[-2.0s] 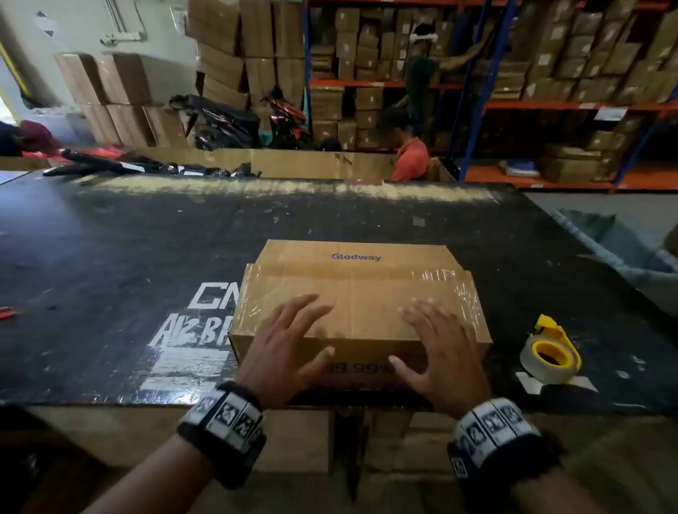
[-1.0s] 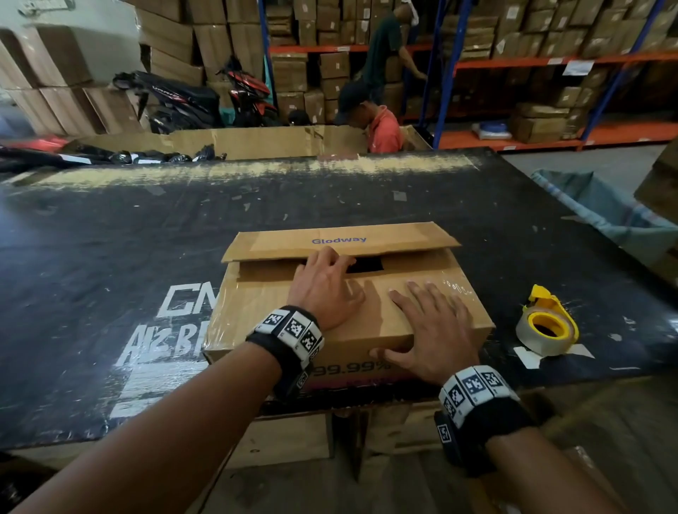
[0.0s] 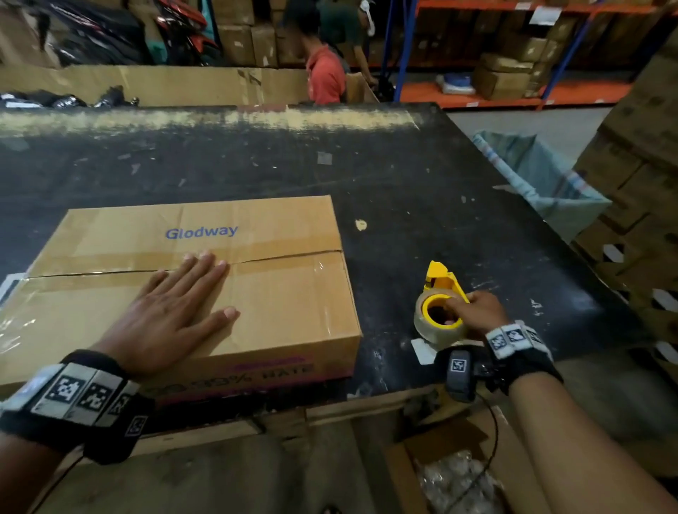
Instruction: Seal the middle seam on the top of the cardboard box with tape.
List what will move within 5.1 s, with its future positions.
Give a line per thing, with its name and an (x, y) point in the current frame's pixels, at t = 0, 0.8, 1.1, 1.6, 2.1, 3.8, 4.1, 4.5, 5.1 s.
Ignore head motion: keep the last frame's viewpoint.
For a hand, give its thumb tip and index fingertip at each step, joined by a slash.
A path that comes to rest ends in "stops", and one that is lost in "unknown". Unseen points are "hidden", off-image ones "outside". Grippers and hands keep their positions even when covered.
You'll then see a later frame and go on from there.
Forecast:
brown Glodway cardboard box: (191, 291) (211, 295) (207, 302) (179, 307) (179, 307) (208, 297) (225, 296) (228, 296) (219, 294)
yellow tape dispenser with clear tape: (442, 305) (279, 216) (92, 174) outside outside hidden (255, 221) (268, 225) (418, 219)
left hand: (228, 311)/(228, 262) (116, 299)/(109, 253) (75, 318)/(86, 268) outside outside (47, 301)/(56, 245) (78, 290)/(72, 239) (207, 281)/(188, 233) (240, 282)/(223, 242)
right hand: (444, 303)/(450, 317) (289, 237)/(278, 190) (110, 192)/(101, 140) (39, 263)/(23, 207) outside unknown

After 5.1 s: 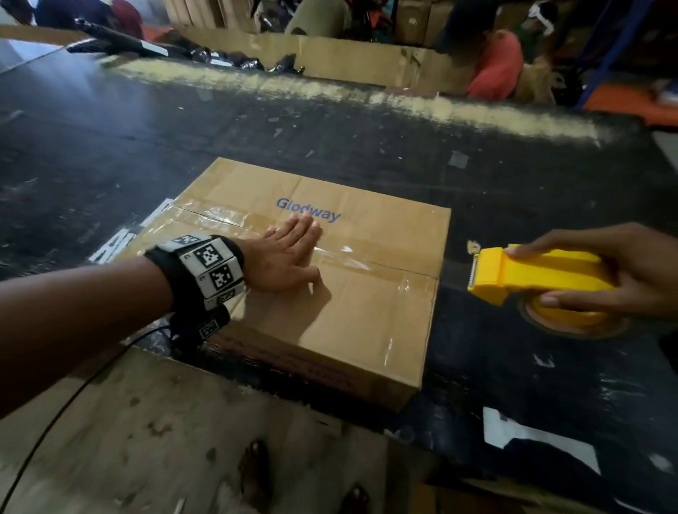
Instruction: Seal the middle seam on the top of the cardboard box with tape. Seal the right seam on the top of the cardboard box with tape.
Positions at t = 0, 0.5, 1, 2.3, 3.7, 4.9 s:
brown Glodway cardboard box: (299, 273) (296, 273) (288, 263) (288, 263) (270, 269) (296, 258)
yellow tape dispenser with clear tape: (551, 286) (554, 343) (589, 344) (406, 245) (374, 401) outside
left hand: (318, 273)/(317, 226) (363, 281)/(378, 231) (536, 260)/(548, 271) (432, 199)/(450, 197) (415, 251)/(452, 226) (402, 387)/(447, 354)
right hand: (548, 306)/(505, 251) (541, 334)/(519, 302) (567, 362)/(625, 312) (386, 232)/(438, 215) (341, 404)/(417, 387) outside

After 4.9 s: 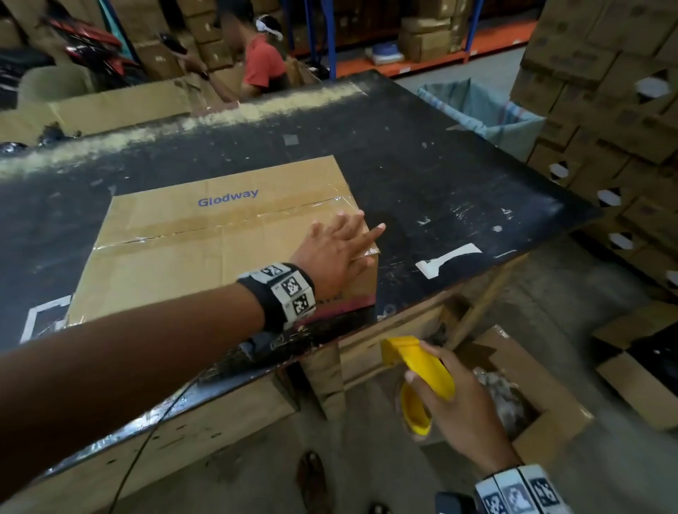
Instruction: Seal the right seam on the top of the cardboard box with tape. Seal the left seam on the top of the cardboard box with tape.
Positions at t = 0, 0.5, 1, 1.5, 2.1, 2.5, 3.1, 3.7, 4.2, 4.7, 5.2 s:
brown Glodway cardboard box: (233, 254) (240, 255) (286, 246) (303, 252) (303, 252) (303, 252) (303, 252) (303, 252) (302, 251) (296, 248) (290, 248)
yellow tape dispenser with clear tape: (417, 379) (367, 318) (222, 294) (139, 274) (83, 261) (50, 257) (50, 244) (66, 253) (59, 266) (103, 358) (146, 412)
left hand: (371, 260)/(380, 225) (205, 285)/(204, 243) (202, 274)/(201, 249) (131, 233)/(151, 211) (88, 214)/(117, 195) (70, 187)/(92, 163) (123, 200)/(137, 191) (126, 217)/(142, 207) (124, 229)/(144, 217) (118, 244)/(144, 222) (135, 315)/(167, 286)
right hand: (407, 375)/(415, 345) (356, 338)/(381, 280) (209, 317)/(238, 250) (122, 305)/(159, 234) (68, 300)/(104, 231) (34, 294)/(60, 226) (22, 249)/(65, 203) (42, 254)/(80, 212) (35, 263)/(75, 221) (65, 392)/(118, 325) (68, 476)/(175, 389)

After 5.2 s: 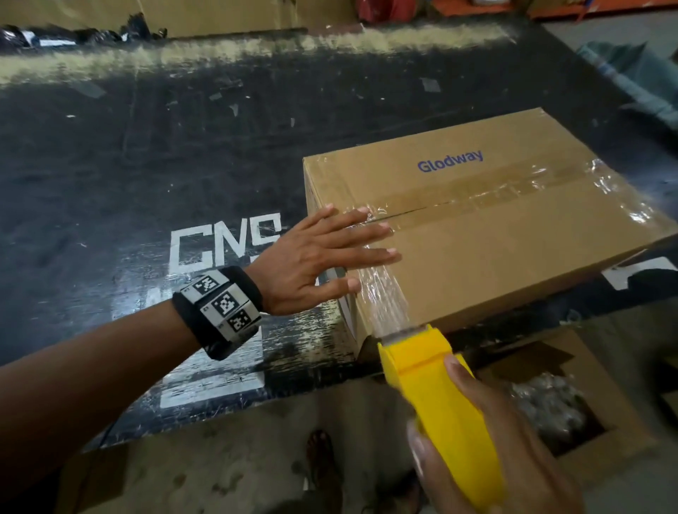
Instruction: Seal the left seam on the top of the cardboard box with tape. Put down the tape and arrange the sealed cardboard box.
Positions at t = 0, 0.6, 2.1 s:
brown Glodway cardboard box: (471, 220) (468, 213) (455, 216)
yellow tape dispenser with clear tape: (443, 411) (438, 416) (627, 248)
left hand: (361, 278)/(392, 249) (402, 350)/(418, 278) (577, 271)/(557, 225)
right hand: (402, 481)/(438, 381) (429, 405)/(430, 368) (642, 237)/(655, 213)

